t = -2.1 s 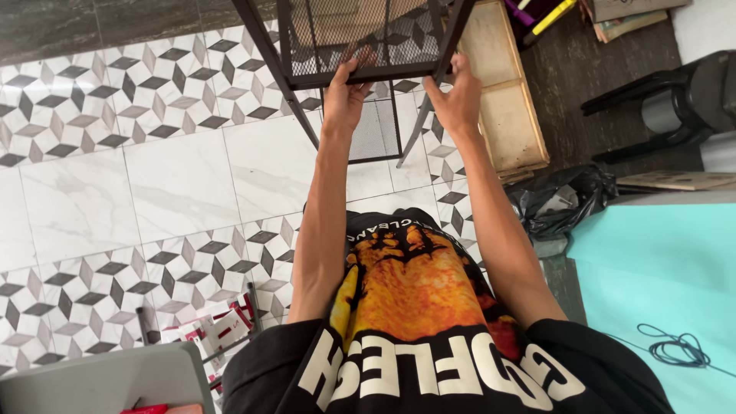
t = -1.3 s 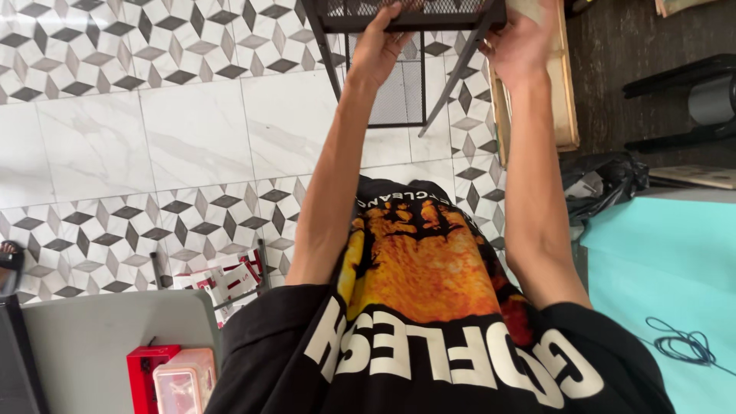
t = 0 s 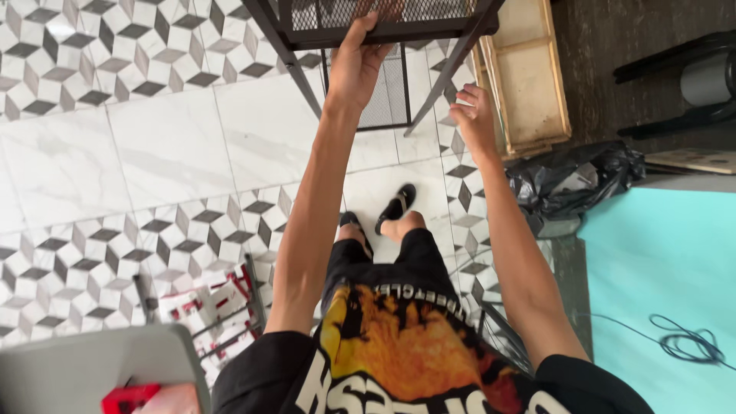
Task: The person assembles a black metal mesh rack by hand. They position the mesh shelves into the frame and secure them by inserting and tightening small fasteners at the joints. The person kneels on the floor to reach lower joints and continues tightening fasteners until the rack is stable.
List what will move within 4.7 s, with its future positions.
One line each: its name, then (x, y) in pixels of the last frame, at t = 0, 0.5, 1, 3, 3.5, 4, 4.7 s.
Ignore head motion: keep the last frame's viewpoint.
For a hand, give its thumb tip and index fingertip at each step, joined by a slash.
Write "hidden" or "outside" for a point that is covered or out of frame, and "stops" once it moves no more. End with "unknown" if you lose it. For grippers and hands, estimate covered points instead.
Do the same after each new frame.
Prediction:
black metal mesh rack: (374, 46) (394, 27) (364, 23) outside outside outside outside
left hand: (371, 16)/(382, 15) outside outside unknown
right hand: (449, 105)/(465, 81) outside outside outside/(541, 19) outside outside outside

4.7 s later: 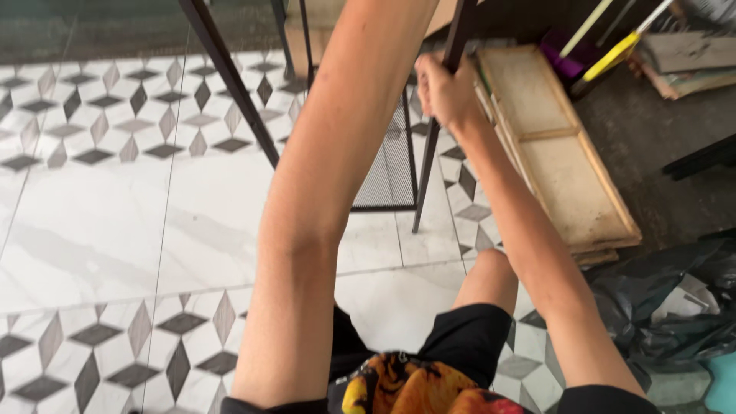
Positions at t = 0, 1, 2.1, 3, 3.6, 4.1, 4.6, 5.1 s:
black metal mesh rack: (397, 115) (300, 163) (356, 172) (380, 181) (419, 154) (431, 191) (378, 195) (423, 313)
right hand: (422, 59)/(433, 84) (391, 185)/(382, 160) (412, 164)/(402, 168) (423, 190)/(422, 199) (433, 130)/(432, 145) (470, 193)/(465, 203) (462, 244)/(454, 248) (265, 328)/(267, 328)

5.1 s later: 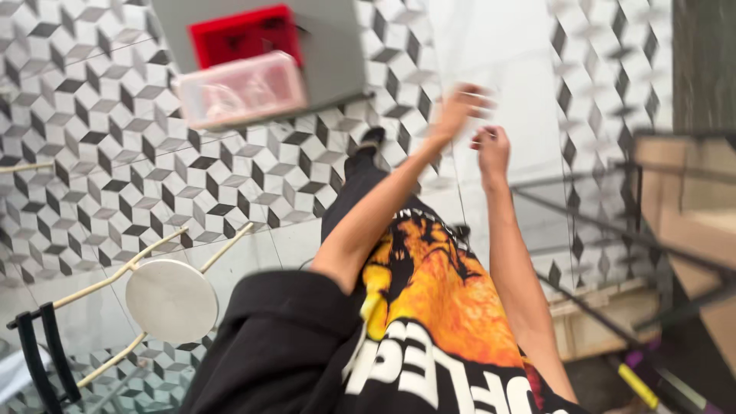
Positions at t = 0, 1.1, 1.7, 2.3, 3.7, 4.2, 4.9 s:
black metal mesh rack: (609, 241) (609, 241) (609, 241) outside outside outside outside
small metal hex key: hidden (557, 182) outside outside outside outside outside
left hand: (484, 94)/(492, 85) (359, 132)/(357, 127) outside outside outside outside outside
right hand: (483, 124)/(481, 125) (542, 179)/(540, 177) outside outside outside outside outside

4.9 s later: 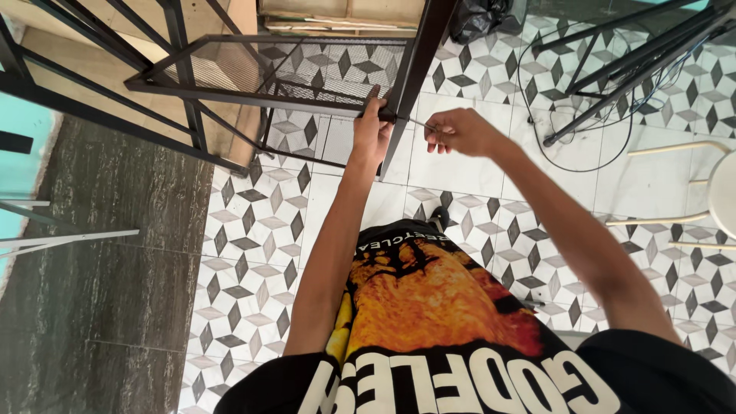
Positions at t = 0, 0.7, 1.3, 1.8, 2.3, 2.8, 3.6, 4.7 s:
small metal hex key: (423, 124) (425, 123) (424, 127) (439, 113) (441, 107) (427, 119) (428, 108) (426, 118)
right hand: (430, 135)/(429, 138) (440, 138)/(433, 127) (425, 137)/(429, 128) (428, 116)/(425, 125) (430, 113)/(429, 125) (430, 111)/(425, 123) (422, 118)/(425, 114) (422, 129)/(423, 137)

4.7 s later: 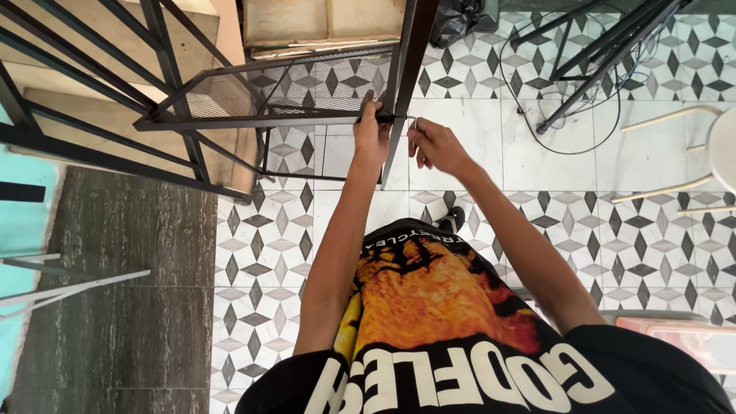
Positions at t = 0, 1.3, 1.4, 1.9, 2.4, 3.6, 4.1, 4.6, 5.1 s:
small metal hex key: (414, 121) (409, 114) (409, 112) (409, 110) (412, 117) (405, 115) (410, 104) (411, 112) (414, 114)
right hand: (412, 133)/(413, 140) (413, 108)/(410, 110) (411, 106)/(408, 108) (415, 101)/(408, 111) (411, 110)/(418, 119) (409, 109)/(414, 105) (408, 105)/(412, 93) (421, 105)/(415, 107) (431, 98)/(419, 110)

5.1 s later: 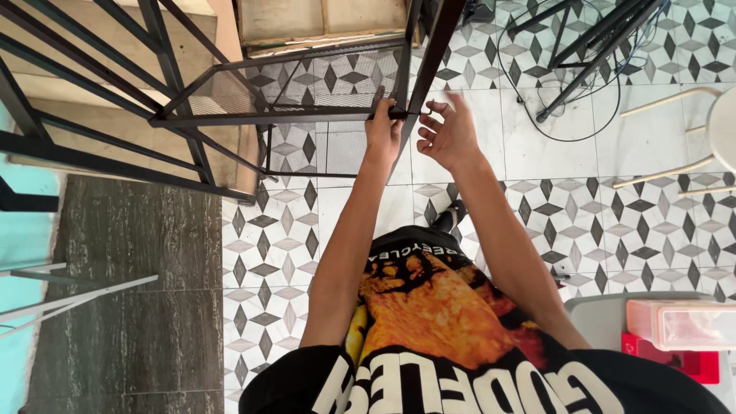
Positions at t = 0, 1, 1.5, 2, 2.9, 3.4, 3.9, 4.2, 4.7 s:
black metal mesh rack: (328, 101) (328, 97) (333, 98) (342, 96) (334, 96) (328, 94) (326, 96) (326, 97) (332, 95)
small metal hex key: (427, 112) (423, 107) (423, 110) (441, 102) (432, 99) (424, 101) (427, 107) (423, 106) (429, 107)
left hand: (389, 100)/(392, 102) (383, 96)/(386, 97) (389, 96)/(392, 99) (405, 95)/(407, 97) (392, 92)/(395, 95) (383, 93)/(387, 98) (381, 96)/(385, 100) (384, 95)/(385, 103) (388, 96)/(392, 100)
right hand: (444, 95)/(431, 107) (423, 114)/(426, 109) (431, 108)/(423, 114) (446, 86)/(445, 93) (432, 101)/(437, 100) (436, 108)/(420, 108) (436, 120)/(430, 118) (441, 117)/(439, 117) (448, 116)/(436, 105)

